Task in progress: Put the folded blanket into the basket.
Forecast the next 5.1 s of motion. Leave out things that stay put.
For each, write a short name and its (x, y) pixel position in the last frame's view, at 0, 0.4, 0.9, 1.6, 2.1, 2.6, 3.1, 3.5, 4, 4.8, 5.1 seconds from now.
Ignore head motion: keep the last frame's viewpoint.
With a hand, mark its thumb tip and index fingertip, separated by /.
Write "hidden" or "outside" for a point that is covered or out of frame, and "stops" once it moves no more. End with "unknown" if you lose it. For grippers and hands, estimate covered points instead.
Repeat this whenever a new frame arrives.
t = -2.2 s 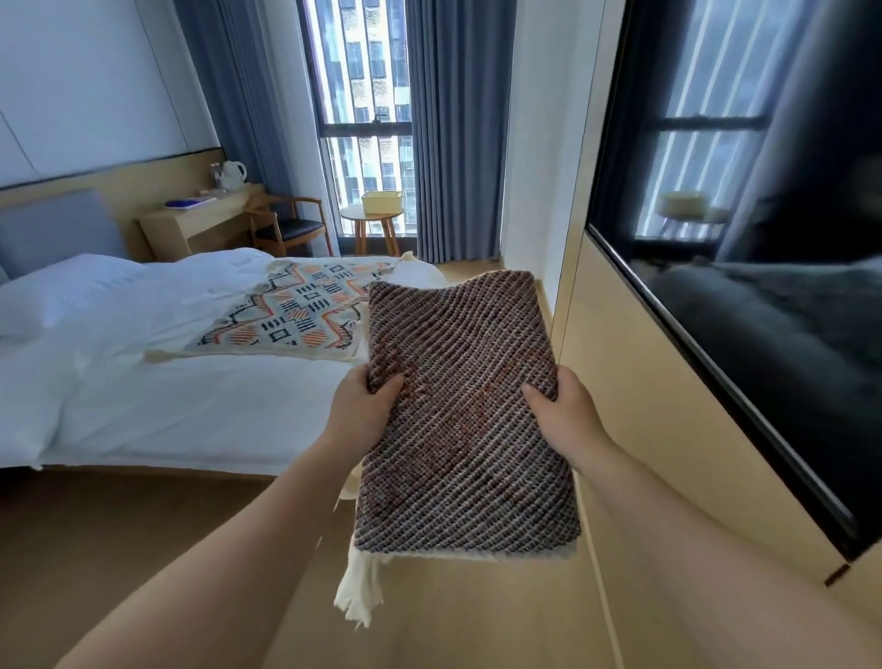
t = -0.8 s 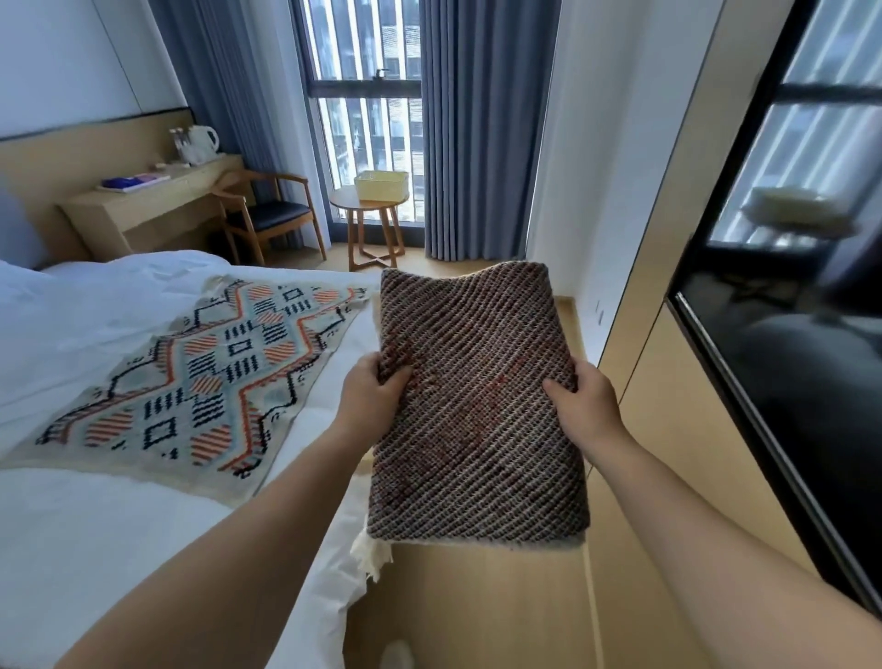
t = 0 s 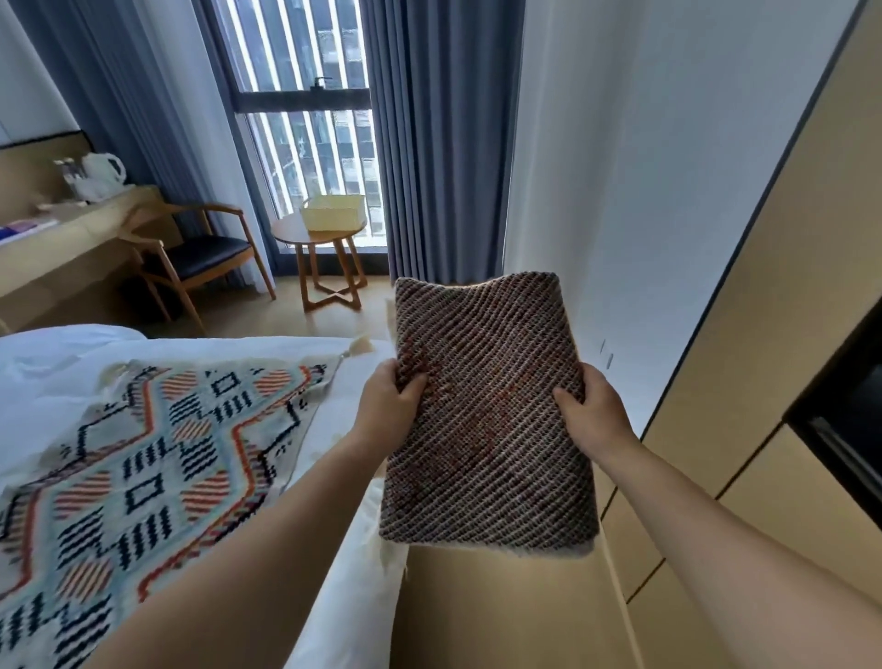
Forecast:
brown woven blanket with tassels: (487, 412) (507, 317) (505, 267) (449, 217) (434, 194) (425, 174) (393, 158) (375, 151) (362, 145) (327, 155) (334, 186)
left hand: (422, 375)/(417, 368) (462, 292)/(457, 288) (469, 250)/(463, 249) (423, 203)/(420, 204) (405, 189)/(402, 186) (401, 172)/(398, 171) (372, 155)/(370, 154) (356, 148)/(351, 151) (344, 146)/(338, 148) (312, 162)/(310, 164) (321, 193)/(319, 197)
right hand: (555, 386)/(554, 366) (546, 293)/(547, 281) (530, 246)/(532, 241) (468, 202)/(471, 198) (451, 184)/(449, 180) (437, 167)/(435, 165) (405, 151)/(403, 147) (386, 145)/(385, 141) (367, 141)/(364, 140) (333, 150)/(331, 149) (334, 181)/(331, 181)

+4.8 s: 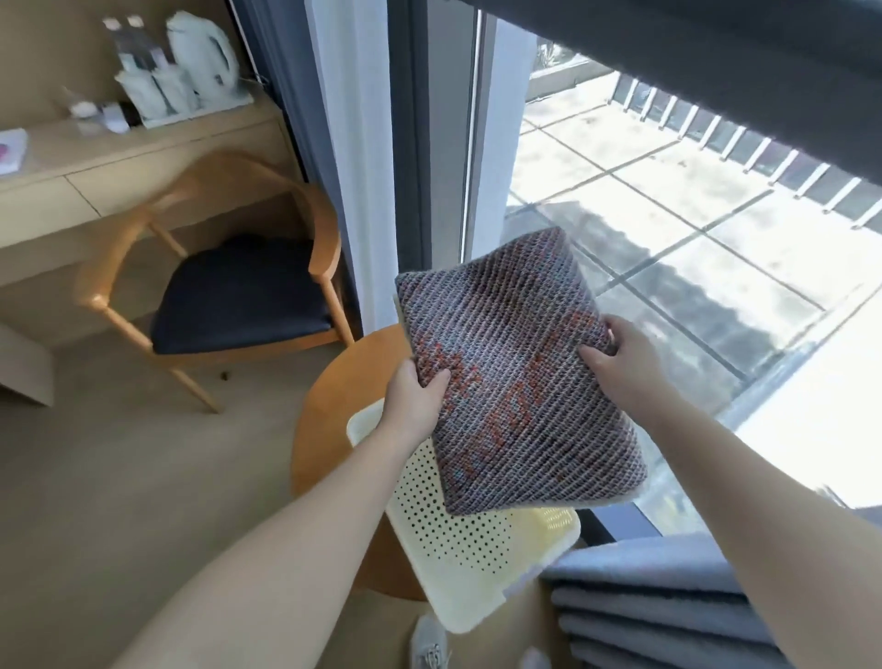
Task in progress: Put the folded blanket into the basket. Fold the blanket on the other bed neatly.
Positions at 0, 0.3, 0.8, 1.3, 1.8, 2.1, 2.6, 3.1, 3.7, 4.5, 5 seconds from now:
brown woven blanket with tassels: (518, 377) (481, 458) (456, 483) (456, 495) (451, 482) (454, 489) (477, 511) (477, 511) hidden hidden hidden
left hand: (445, 364)/(435, 361) (417, 457)/(408, 458) (415, 484)/(386, 448) (422, 470)/(392, 456) (450, 511)/(418, 493) (450, 503)/(421, 486) (329, 476)/(314, 454) outside unknown
right hand: (582, 346)/(584, 327) (518, 417)/(519, 394) (484, 451)/(461, 414) (444, 440)/(443, 410) (482, 514)/(481, 471) (484, 513)/(480, 478) (448, 424)/(447, 432) outside unknown

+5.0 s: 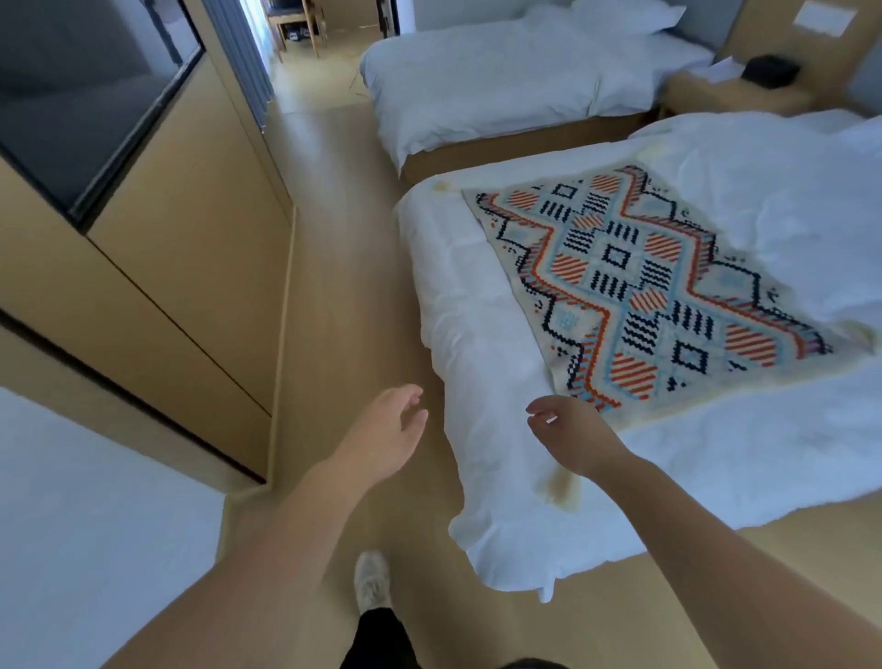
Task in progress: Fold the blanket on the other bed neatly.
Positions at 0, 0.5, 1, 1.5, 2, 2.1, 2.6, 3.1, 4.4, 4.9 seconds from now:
geometric patterned blanket with tassels: (623, 265) (623, 265) (623, 265) (623, 265) (623, 265) (623, 265) (623, 265) (617, 267) (597, 279) (585, 286)
left hand: (423, 410)/(421, 386) (462, 280)/(473, 271) (573, 276)/(586, 271) (624, 283)/(640, 277) (686, 312)/(703, 302) (697, 314)/(713, 305) (690, 328)/(708, 318) (693, 326)/(710, 315) (651, 284)/(656, 289) (586, 310)/(588, 315)
right hand: (531, 419)/(524, 413) (535, 333)/(533, 335) (608, 345)/(611, 348) (652, 331)/(654, 338) (678, 332)/(709, 341) (697, 330)/(732, 339) (815, 358)/(846, 346) (832, 348)/(832, 346) (731, 394)/(720, 400) (646, 430)/(638, 435)

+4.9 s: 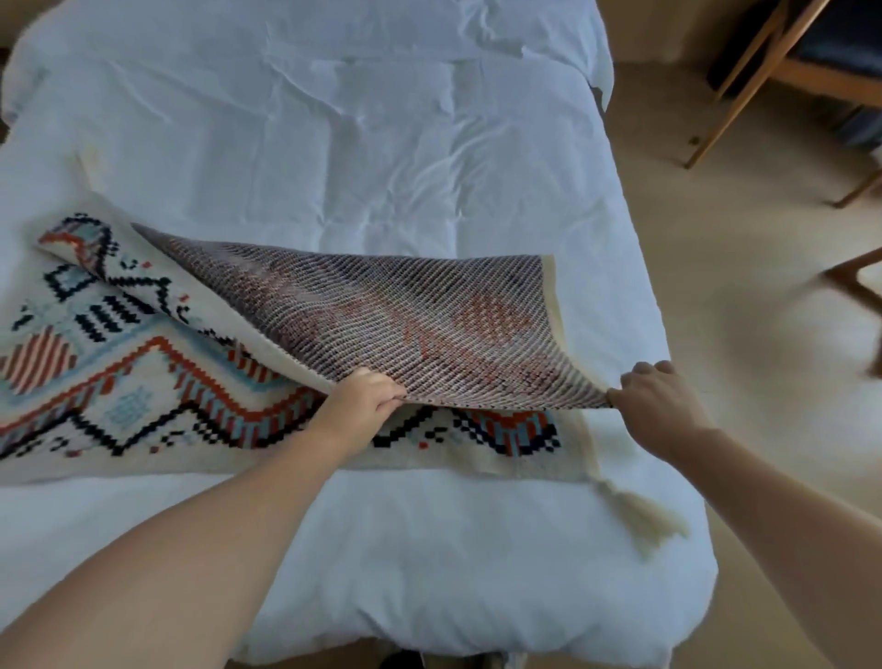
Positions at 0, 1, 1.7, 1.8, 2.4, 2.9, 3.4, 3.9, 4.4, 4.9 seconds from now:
geometric patterned blanket with tassels: (303, 352) (297, 367) (297, 367) (297, 367) (297, 367) (280, 367) (257, 375) (240, 365) (238, 367) (230, 366)
left hand: (398, 396)/(403, 394) (224, 546)/(229, 496) outside outside outside outside outside/(26, 268) (55, 253)/(65, 265) outside outside
right hand: (630, 403)/(618, 409) (509, 480)/(515, 507) outside outside outside (82, 312)/(109, 290) (111, 281)/(116, 286) (91, 316)/(91, 309) (149, 371)/(157, 361) (122, 453)/(122, 420)

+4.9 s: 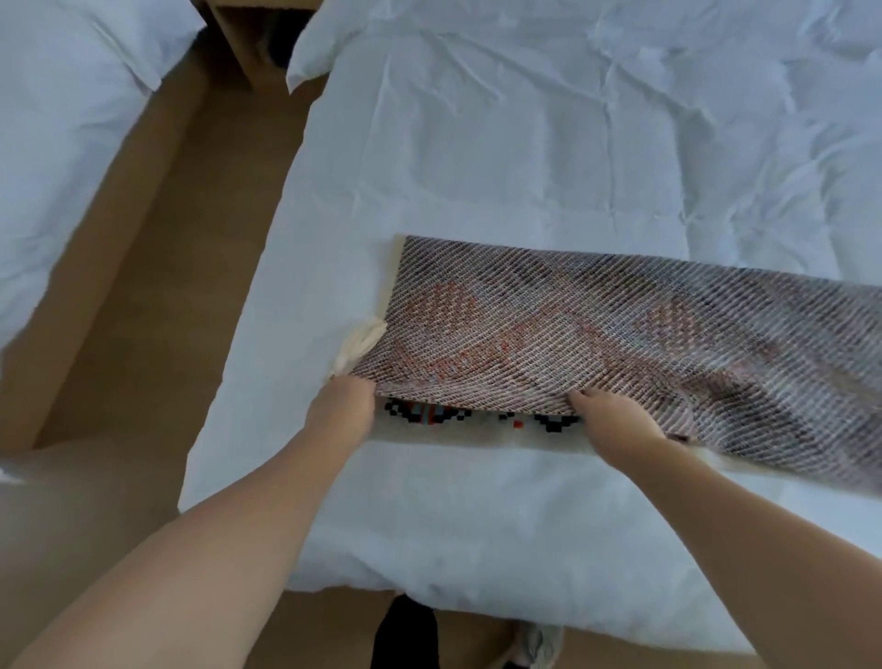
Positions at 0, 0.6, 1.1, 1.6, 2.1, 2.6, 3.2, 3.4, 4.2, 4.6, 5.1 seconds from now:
geometric patterned blanket with tassels: (661, 352) (652, 361) (639, 363) (639, 363) (639, 363) (639, 363) (693, 371) (690, 370) (861, 386) outside (865, 398)
left hand: (360, 395)/(362, 395) (433, 442)/(436, 394) (607, 443)/(644, 396) (655, 459)/(668, 410) (780, 437)/(745, 391) outside outside outside outside outside outside
right hand: (603, 426)/(572, 393) (625, 448)/(611, 414) (743, 454)/(744, 406) (754, 458)/(739, 427) (843, 430)/(850, 400) outside outside outside outside outside outside

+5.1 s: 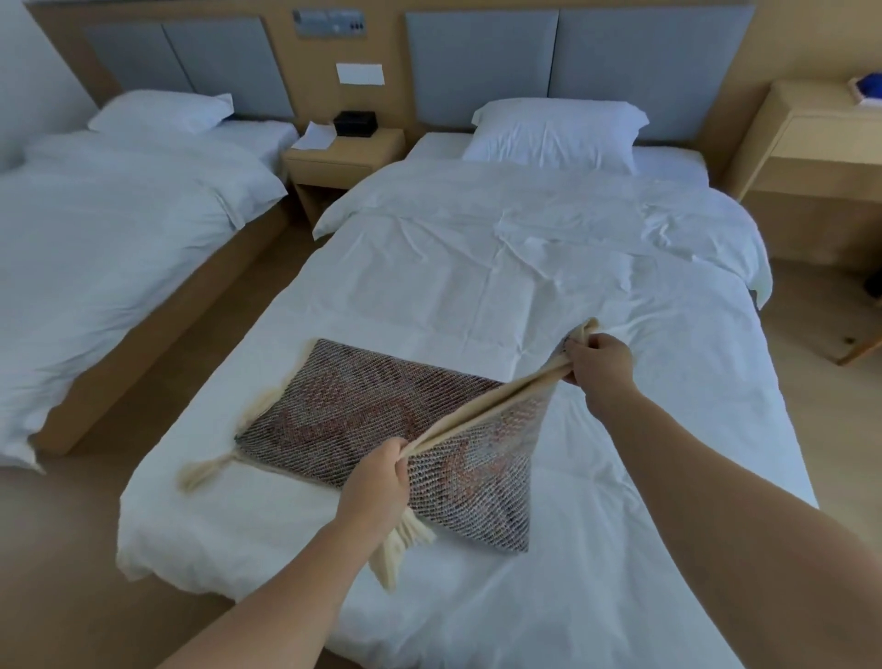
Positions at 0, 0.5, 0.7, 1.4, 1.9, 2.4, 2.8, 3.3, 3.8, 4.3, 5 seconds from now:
geometric patterned blanket with tassels: (434, 441) (377, 412) (341, 405) (345, 409) (362, 416) (362, 416) (362, 416) (362, 416) (368, 417) (362, 416) (317, 404)
left hand: (404, 452)/(409, 448) (329, 411)/(334, 415) (289, 403)/(290, 410) (245, 425)/(245, 435) (276, 407)/(281, 388) (367, 367)/(366, 349) (407, 382)/(403, 360) (406, 416)/(400, 390) (400, 449)/(397, 421) (379, 456)/(380, 440) (277, 420)/(280, 407)
right hand: (571, 345)/(565, 351) (463, 307)/(464, 317) (406, 305)/(402, 313) (323, 333)/(317, 333) (309, 356)/(327, 342) (390, 376)/(414, 362) (454, 387)/(482, 377) (441, 440)/(467, 427) (452, 468)/(476, 458) (426, 415)/(432, 409) (308, 373)/(318, 369)

